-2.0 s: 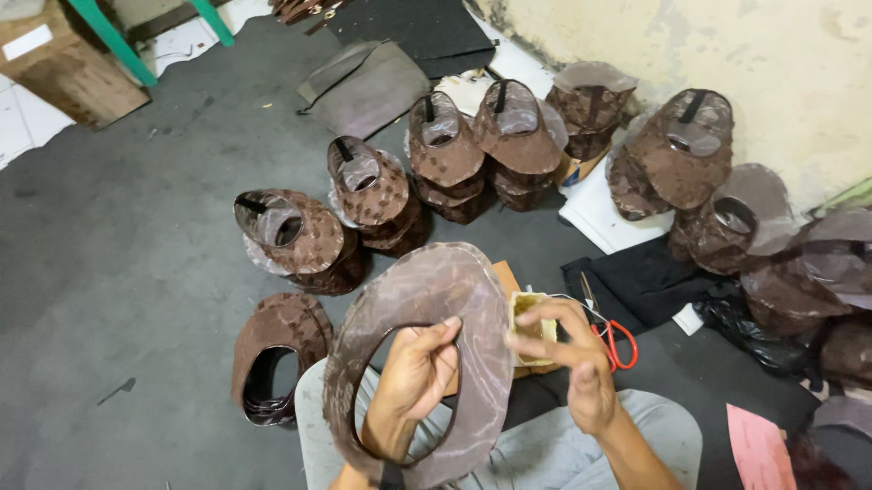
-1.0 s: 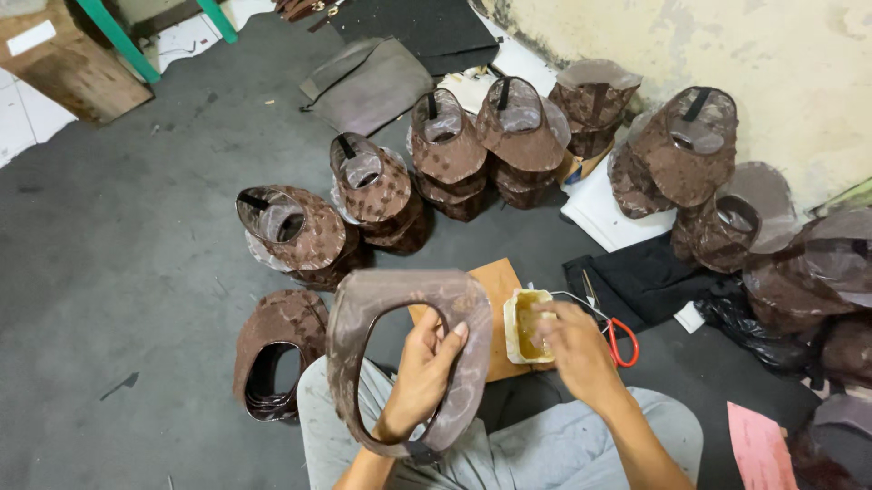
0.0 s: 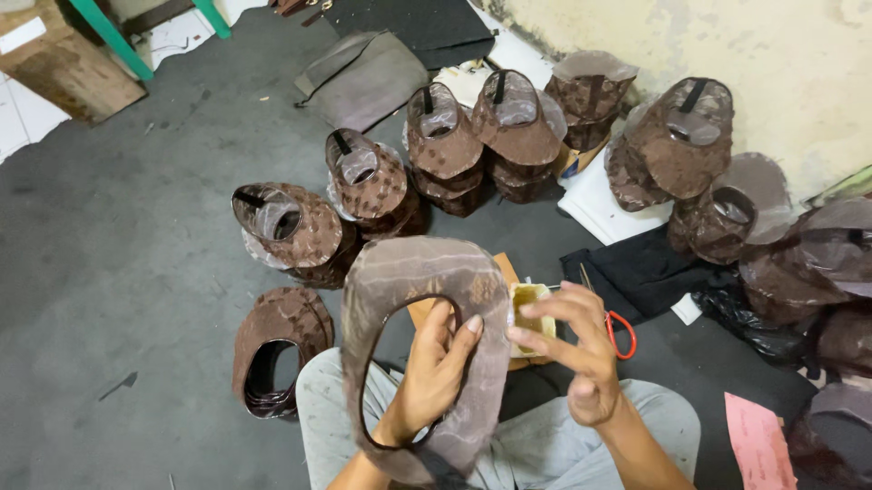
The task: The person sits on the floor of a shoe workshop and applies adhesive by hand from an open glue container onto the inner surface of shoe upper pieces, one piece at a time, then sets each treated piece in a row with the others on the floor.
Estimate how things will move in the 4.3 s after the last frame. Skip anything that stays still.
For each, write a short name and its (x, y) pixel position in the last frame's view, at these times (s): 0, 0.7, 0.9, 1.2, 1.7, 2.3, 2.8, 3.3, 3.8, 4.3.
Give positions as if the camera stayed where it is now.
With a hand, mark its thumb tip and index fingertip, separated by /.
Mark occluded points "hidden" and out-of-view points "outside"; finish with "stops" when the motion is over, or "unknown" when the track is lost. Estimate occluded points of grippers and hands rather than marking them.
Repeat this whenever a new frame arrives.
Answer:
brown patterned mesh shoe upper: (463, 310) (444, 288) (455, 295) (466, 293) (447, 275) (439, 273) (445, 291) (485, 271) (602, 313) (857, 197)
left hand: (480, 320)/(484, 304) (456, 321)/(448, 290) (467, 317)/(463, 292) (483, 320)/(482, 296) (461, 305)/(435, 274) (453, 301)/(428, 274) (464, 301)/(447, 290) (463, 304)/(463, 296) (583, 303)/(597, 284) (866, 163)/outside
right hand: (584, 380)/(515, 326) (514, 330)/(531, 330) (537, 323)/(531, 325) (587, 351)/(510, 310) (555, 389)/(501, 329) (548, 412)/(501, 344) (497, 391)/(576, 314) (539, 405)/(639, 344) (603, 380)/(710, 351) (661, 372)/(740, 361)

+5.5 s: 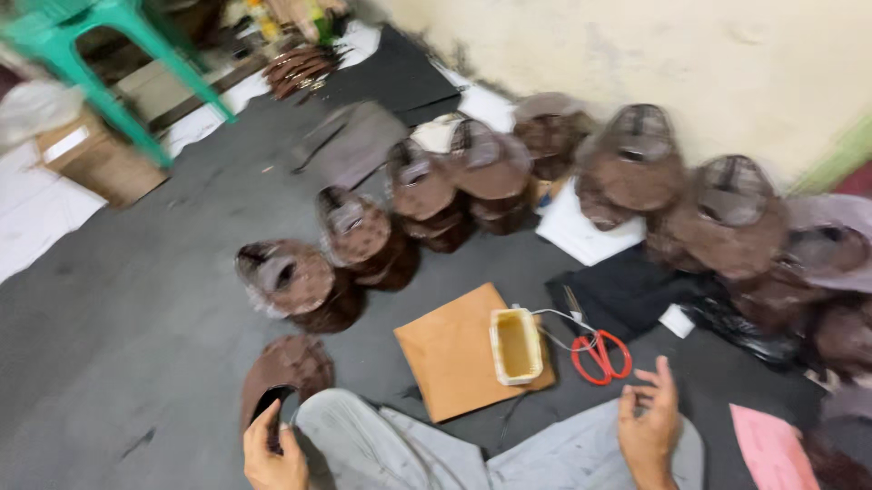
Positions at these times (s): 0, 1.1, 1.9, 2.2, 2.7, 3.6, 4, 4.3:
brown patterned mesh shoe upper: (283, 381) (218, 401) (366, 337) (326, 361) (411, 335) (387, 341) (341, 332) (413, 357)
left hand: (281, 413)/(269, 387) (275, 424)/(262, 419) (411, 384)/(407, 353) (407, 378)/(414, 359) (423, 382)/(430, 367) (403, 374)/(407, 357) (409, 394)/(389, 347) (414, 388)/(417, 371)
right hand: (624, 382)/(665, 347) (517, 378)/(534, 332) (460, 353)/(486, 308) (495, 351)/(526, 358) (485, 413)/(443, 360) (469, 452)/(449, 392) (480, 339)/(487, 327) (476, 357)/(509, 341)

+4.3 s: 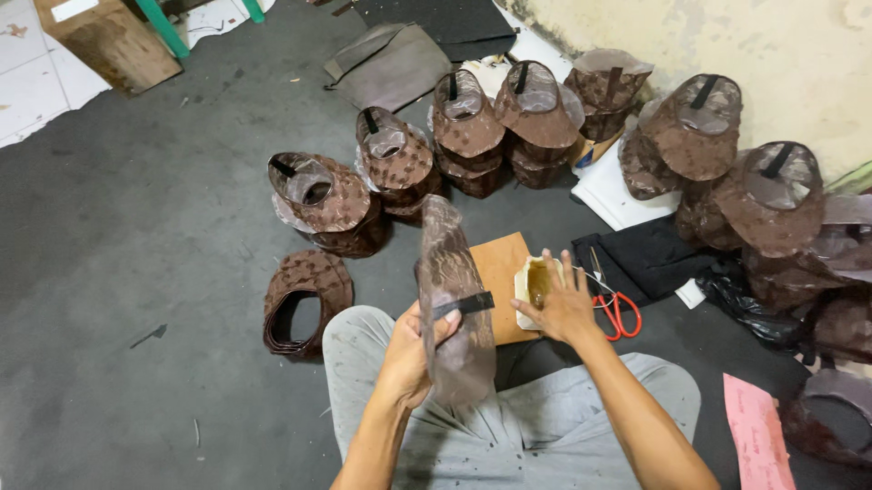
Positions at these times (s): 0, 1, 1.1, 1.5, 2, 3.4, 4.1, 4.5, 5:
brown patterned mesh shoe upper: (450, 289) (472, 355) (456, 363) (462, 340) (383, 386) (503, 364) (510, 366) (470, 371) (459, 368)
left hand: (459, 315)/(460, 301) (466, 302)/(461, 277) (462, 295)/(463, 274) (449, 289)/(444, 261) (436, 304)/(421, 307) (506, 341)/(493, 298) (484, 299)/(476, 277) (501, 314)/(514, 323) (489, 308)/(497, 312)
right hand: (506, 299)/(535, 291) (576, 353)/(515, 318) (587, 361)/(516, 329) (575, 341)/(522, 328) (502, 294)/(531, 275) (600, 351)/(540, 311) (531, 330)/(561, 265) (528, 315)/(544, 264) (537, 307)/(508, 282)

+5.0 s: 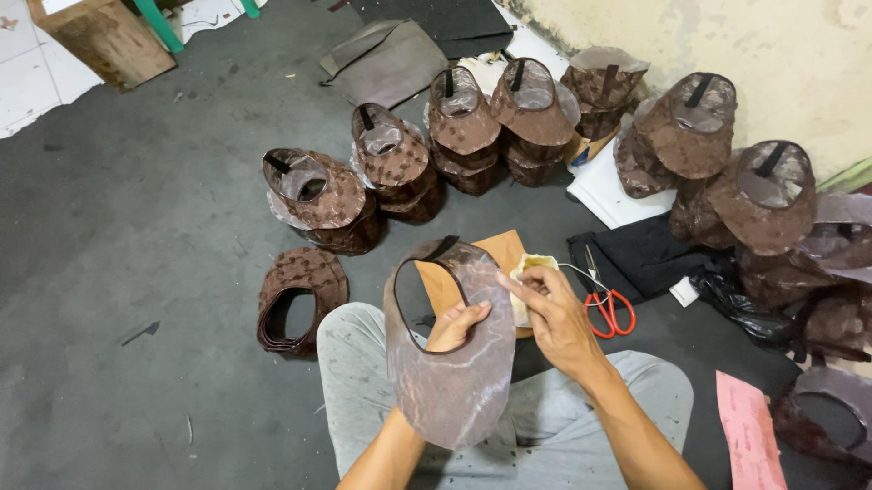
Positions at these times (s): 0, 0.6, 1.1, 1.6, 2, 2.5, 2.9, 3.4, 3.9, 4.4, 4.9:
brown patterned mesh shoe upper: (454, 365) (465, 359) (476, 336) (485, 343) (485, 342) (478, 334) (473, 324) (487, 338) (471, 311) (478, 317) (466, 307)
left hand: (484, 304)/(492, 309) (476, 300)/(486, 295) (462, 307)/(468, 316) (477, 316)/(484, 321) (479, 313)/(492, 306) (470, 304)/(480, 300) (464, 298)/(468, 287) (491, 335)/(490, 326) (457, 319)/(450, 327) (480, 321)/(497, 311) (473, 314)/(484, 305)
right hand: (531, 304)/(503, 279) (511, 314)/(518, 260) (496, 292)/(526, 256) (585, 273)/(511, 285) (569, 274)/(495, 285) (567, 286)/(499, 285) (566, 286)/(505, 285) (519, 283)/(524, 273) (526, 294)/(543, 303) (571, 239)/(491, 279) (606, 250)/(522, 283)

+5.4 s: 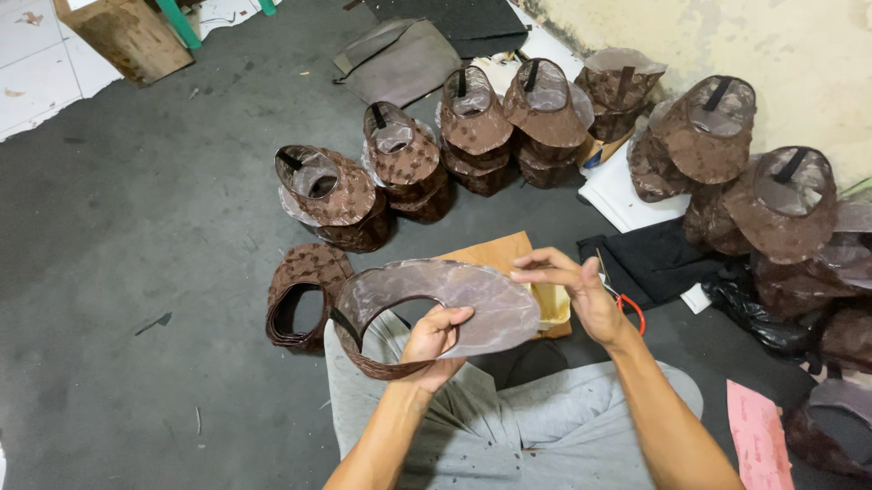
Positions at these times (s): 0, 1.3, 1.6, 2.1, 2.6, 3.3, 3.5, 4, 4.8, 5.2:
brown patterned mesh shoe upper: (461, 302) (420, 311) (432, 306) (426, 303) (420, 303) (417, 313) (436, 310) (436, 307) (435, 308) (440, 288)
left hand: (465, 310)/(481, 294) (446, 317)/(454, 298) (462, 313)/(474, 294) (457, 315)/(467, 290) (449, 305)/(455, 280) (450, 322)/(451, 337) (469, 315)/(468, 324) (462, 312)/(470, 320) (474, 328)/(463, 314) (477, 318)/(477, 289)
right hand: (598, 261)/(516, 281) (508, 293)/(537, 266) (574, 270)/(537, 286) (594, 281)/(515, 293) (560, 306)/(505, 286) (527, 288)/(545, 297) (557, 277)/(541, 284) (580, 318)/(513, 300) (511, 299)/(532, 286) (552, 287)/(534, 298)

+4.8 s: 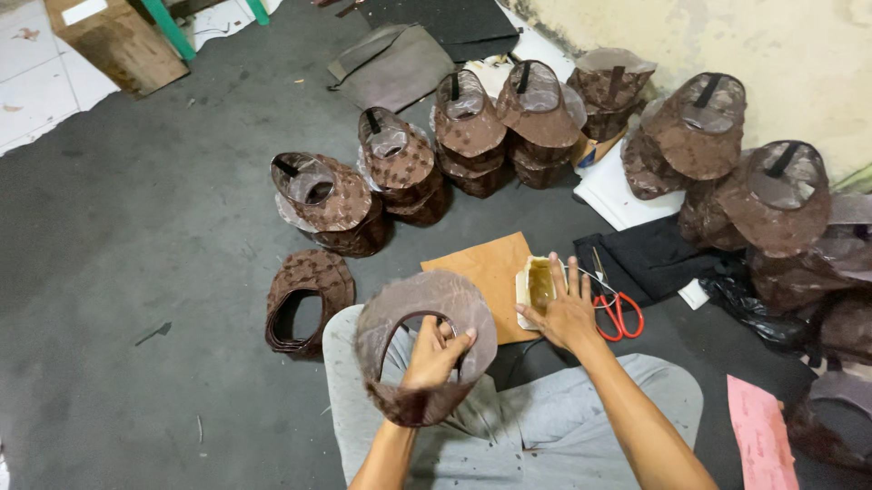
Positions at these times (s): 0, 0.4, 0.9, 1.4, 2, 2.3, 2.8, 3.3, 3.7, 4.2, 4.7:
brown patterned mesh shoe upper: (433, 310) (437, 290) (443, 287) (450, 287) (453, 287) (452, 282) (438, 279) (471, 307) (471, 305) (445, 302) (474, 291)
left hand: (473, 329)/(461, 315) (475, 319)/(474, 290) (476, 312)/(475, 305) (467, 303)/(458, 311) (464, 304)/(464, 300) (461, 295)/(460, 290) (456, 304)/(453, 276) (474, 308)/(473, 292) (469, 301)/(474, 292) (453, 289)/(446, 280) (483, 300)/(484, 281)
right hand: (509, 299)/(529, 286) (548, 285)/(531, 298) (571, 333)/(507, 308) (545, 355)/(506, 313) (526, 352)/(494, 301) (529, 360)/(496, 309) (509, 297)/(535, 281) (561, 323)/(506, 297) (545, 356)/(504, 312) (551, 357)/(521, 317) (518, 366)/(587, 308)

